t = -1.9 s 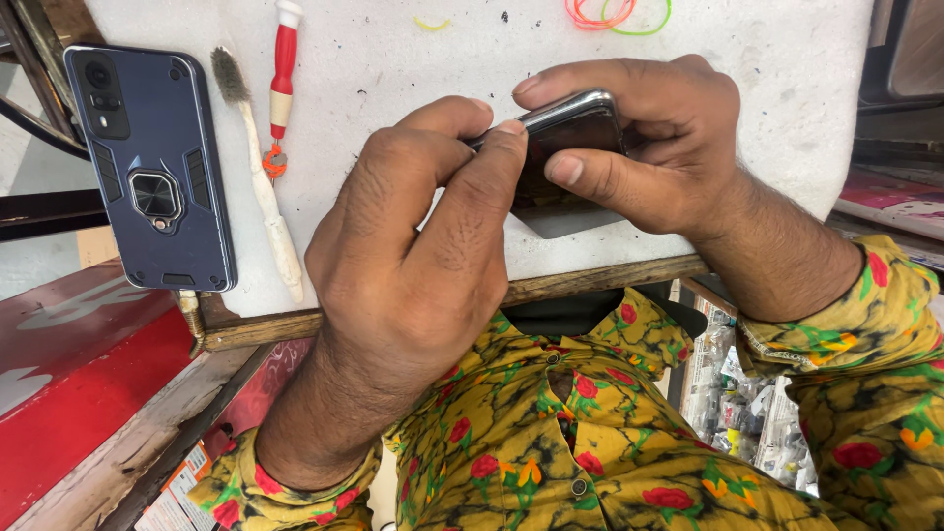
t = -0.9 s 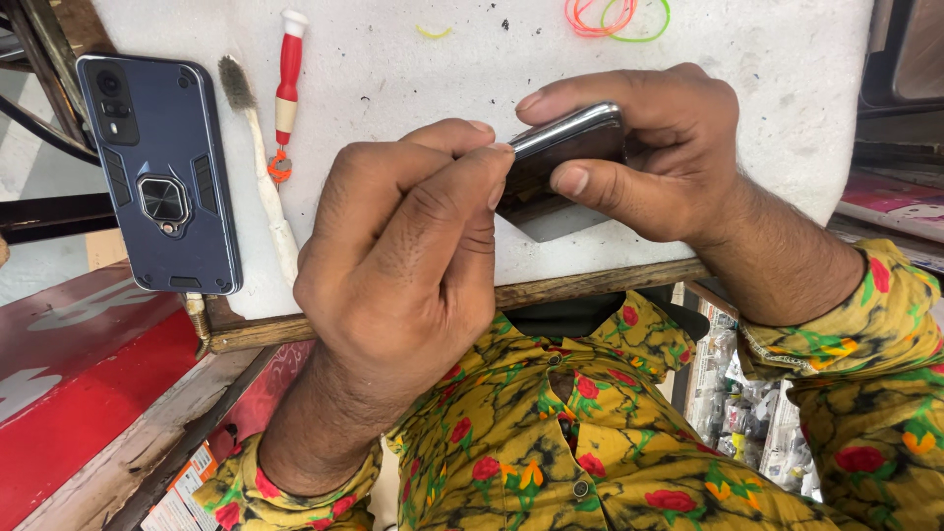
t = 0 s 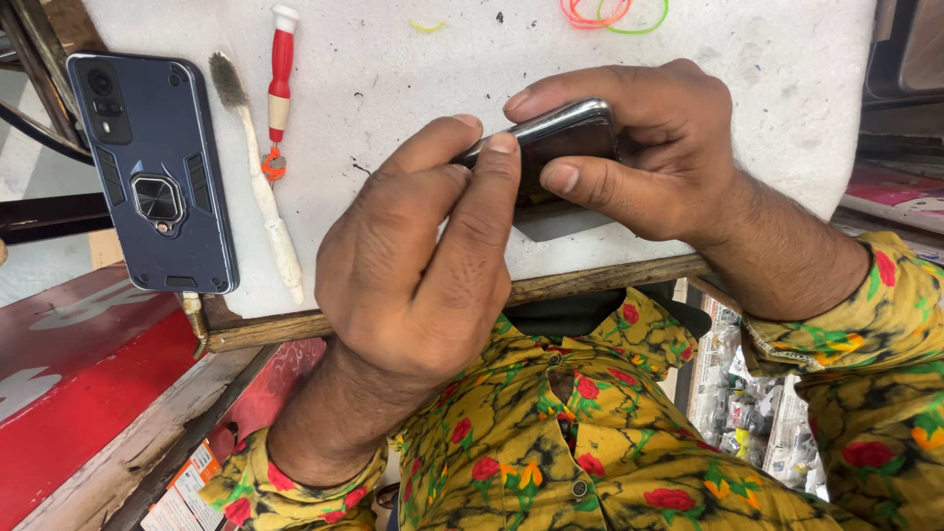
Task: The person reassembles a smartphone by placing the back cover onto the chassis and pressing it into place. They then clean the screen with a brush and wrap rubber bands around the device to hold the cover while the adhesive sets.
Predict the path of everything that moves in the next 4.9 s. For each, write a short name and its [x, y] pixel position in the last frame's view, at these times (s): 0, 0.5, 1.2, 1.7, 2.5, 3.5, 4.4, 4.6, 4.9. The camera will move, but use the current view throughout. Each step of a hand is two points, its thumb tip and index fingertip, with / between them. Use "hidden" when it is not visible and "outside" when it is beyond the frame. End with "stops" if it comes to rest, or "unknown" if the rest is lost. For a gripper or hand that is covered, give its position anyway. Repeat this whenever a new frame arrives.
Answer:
black smartphone with silver frame: [547, 159] [546, 168] [547, 164] [551, 163] [559, 160] [549, 166] [540, 176] [548, 179] [552, 176]
left hand: [467, 184]/[501, 129] [486, 167]/[481, 148] [501, 165]/[507, 143] [485, 173]/[513, 125] [493, 175]/[509, 140] [496, 179]/[503, 144] [430, 175]/[400, 170] [398, 202]/[393, 179] [469, 234]/[481, 191]
right hand: [551, 167]/[532, 104] [548, 179]/[533, 117] [543, 174]/[520, 107] [539, 175]/[519, 109] [548, 174]/[530, 111] [545, 178]/[531, 112] [566, 183]/[544, 133] [573, 191]/[552, 144] [577, 190]/[556, 142]

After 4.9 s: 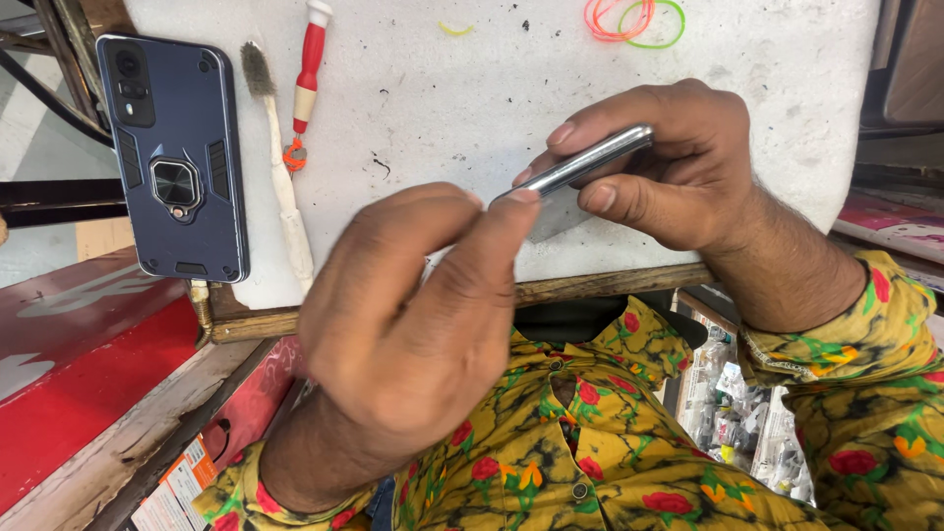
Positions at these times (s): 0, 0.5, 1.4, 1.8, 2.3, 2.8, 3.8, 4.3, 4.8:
left hand: [492, 228]/[513, 184] [510, 212]/[533, 167] [508, 209]/[537, 154] [517, 199]/[551, 143] [512, 188]/[521, 163] [506, 206]/[530, 167] [556, 200]/[561, 156] [519, 220]/[541, 169] [526, 204]/[545, 173]
right hand: [591, 195]/[572, 147] [580, 199]/[559, 141] [572, 193]/[558, 137] [575, 189]/[561, 131] [574, 196]/[559, 142] [570, 198]/[553, 143] [564, 199]/[547, 138] [557, 205]/[542, 143] [571, 207]/[555, 155]

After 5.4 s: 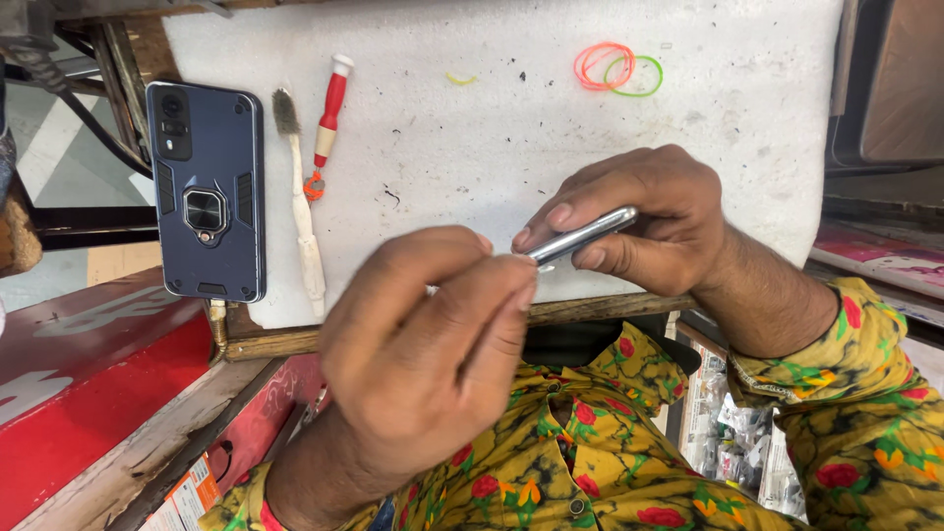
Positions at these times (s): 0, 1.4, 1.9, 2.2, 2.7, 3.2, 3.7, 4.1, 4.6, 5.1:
black smartphone with silver frame: [569, 245] [551, 241] [588, 179] [602, 162] [586, 156] [585, 172] [588, 175] [587, 174] [584, 183] [590, 177]
white toothbrush: [301, 207] [301, 207] [303, 185] [295, 201] [492, 223] [525, 179] [551, 179] [541, 184] [515, 196] [561, 193]
small thin metal blade: [543, 268] [425, 179] [399, 212] stops
left hand: [518, 278]/[509, 254] [434, 199]/[418, 179] [340, 179]/[321, 162] [318, 195]/[283, 157] [494, 223]/[495, 133] [531, 212]/[579, 118] [546, 200]/[593, 131] [552, 210]/[594, 133] [550, 203]/[560, 138] [570, 196]/[600, 134]
right hand: [579, 256]/[559, 223] [570, 251]/[552, 213] [618, 179]/[624, 124] [623, 175]/[632, 119] [604, 189]/[596, 73] [592, 235]/[591, 78] [587, 245]/[604, 80] [593, 244]/[602, 78] [625, 251]/[604, 71] [625, 254]/[599, 77]

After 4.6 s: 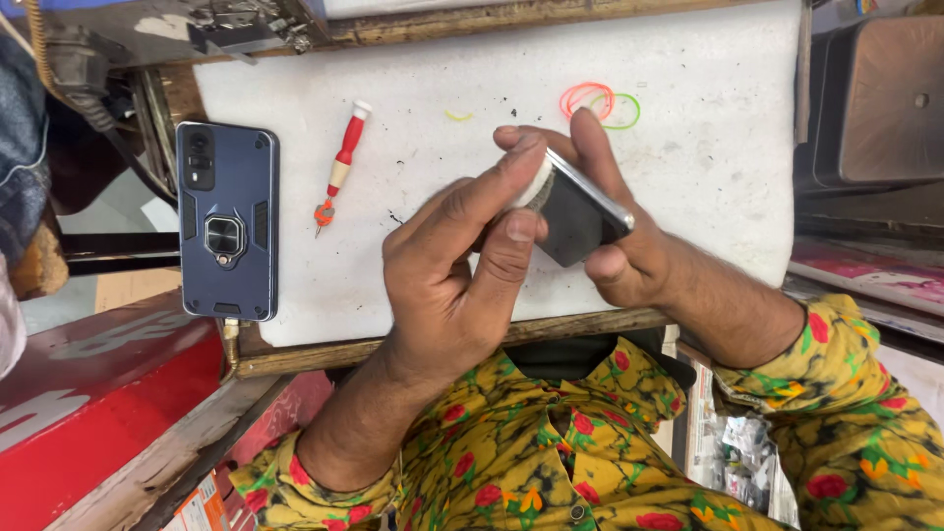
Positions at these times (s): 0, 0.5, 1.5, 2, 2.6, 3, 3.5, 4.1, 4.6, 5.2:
black smartphone with silver frame: [572, 207] [577, 201] [580, 195] [577, 201] [589, 200] [579, 199] [582, 206] [588, 205] [600, 202] [589, 236]
white toothbrush: [509, 218] [548, 215] [522, 221] [532, 217] [504, 230] [524, 237] [515, 224] [522, 224] [481, 256] [415, 259]
left hand: [541, 224]/[547, 168] [559, 218]/[580, 165] [553, 211]/[546, 168] [553, 228]/[565, 178] [535, 227]/[529, 190] [574, 226]/[561, 180] [574, 220]/[561, 178] [563, 212]/[555, 154] [520, 249]/[513, 201] [434, 265]/[406, 227]
right hand: [611, 267]/[586, 109] [610, 269]/[581, 114] [634, 260]/[600, 90] [622, 274]/[589, 112] [661, 246]/[594, 96] [658, 255]/[589, 99] [644, 260]/[593, 103] [640, 259]/[593, 97] [689, 191]/[592, 92] [687, 204]/[561, 159]

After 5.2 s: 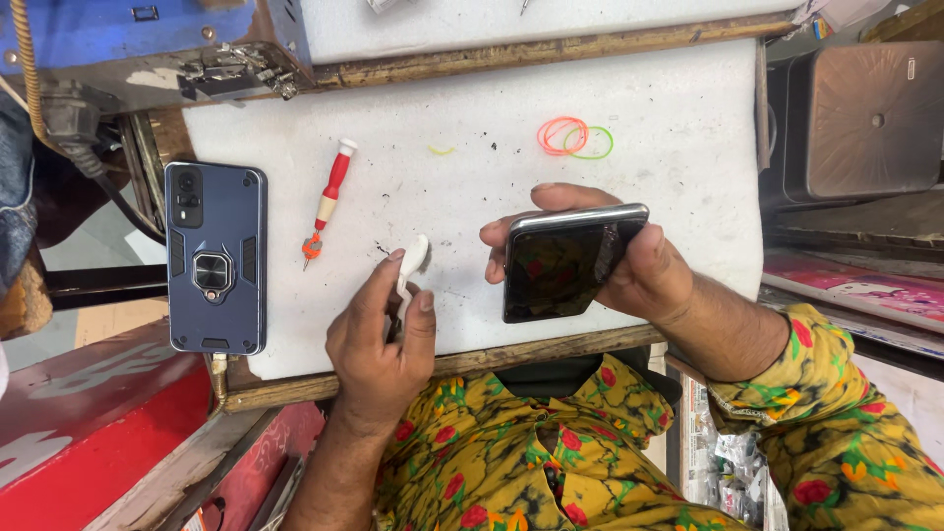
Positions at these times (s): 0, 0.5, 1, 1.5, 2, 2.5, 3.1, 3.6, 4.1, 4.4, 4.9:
black smartphone with silver frame: [568, 263] [552, 259] [540, 255] [532, 258] stops
white toothbrush: [401, 289] [481, 274] [298, 242] [288, 253] stops
left hand: [421, 292]/[393, 257] [460, 280]/[482, 224] [357, 263]/[353, 242] [430, 282]/[426, 259] [471, 279]/[490, 234] [469, 274]/[490, 237] [490, 282]/[505, 240] [495, 287]/[507, 239] [473, 271]/[491, 236] [472, 267]/[495, 232] [483, 281]/[500, 232]
right hand: [657, 231]/[539, 190] [621, 253]/[506, 204] [590, 231]/[517, 223] [579, 234]/[511, 228] [574, 246]/[506, 237] [574, 251]/[507, 239] [571, 248]/[505, 234] stops

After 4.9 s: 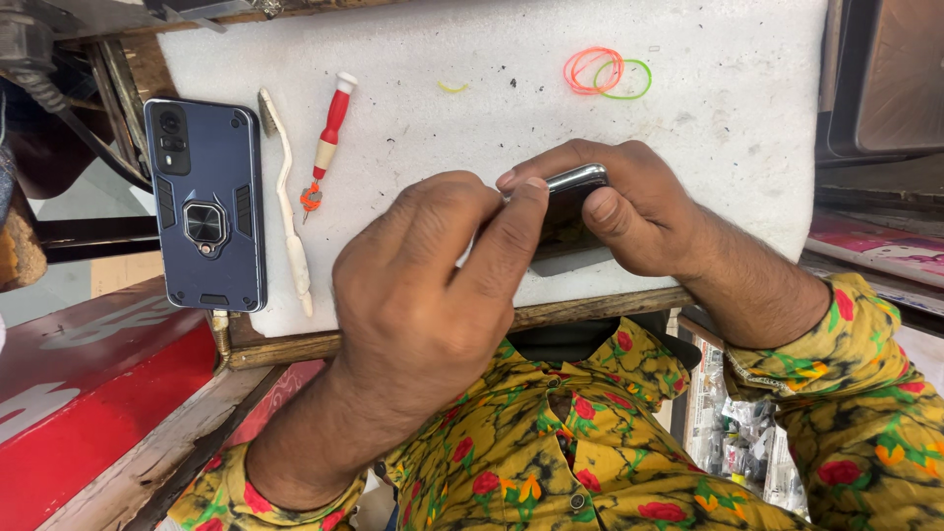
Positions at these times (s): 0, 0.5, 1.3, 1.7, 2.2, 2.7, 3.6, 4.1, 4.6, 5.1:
left hand: [504, 236]/[528, 180] [517, 219]/[536, 172] [490, 213]/[526, 164] [490, 214]/[526, 166] [530, 210]/[546, 171] [484, 222]/[506, 177] [510, 238]/[519, 188] [485, 220]/[512, 175] [482, 225]/[498, 185] [484, 233]/[505, 192]
right hand: [599, 206]/[521, 180] [600, 192]/[520, 164] [595, 195]/[519, 170] [593, 201]/[518, 174] [596, 192]/[519, 157] [602, 197]/[524, 168] stops

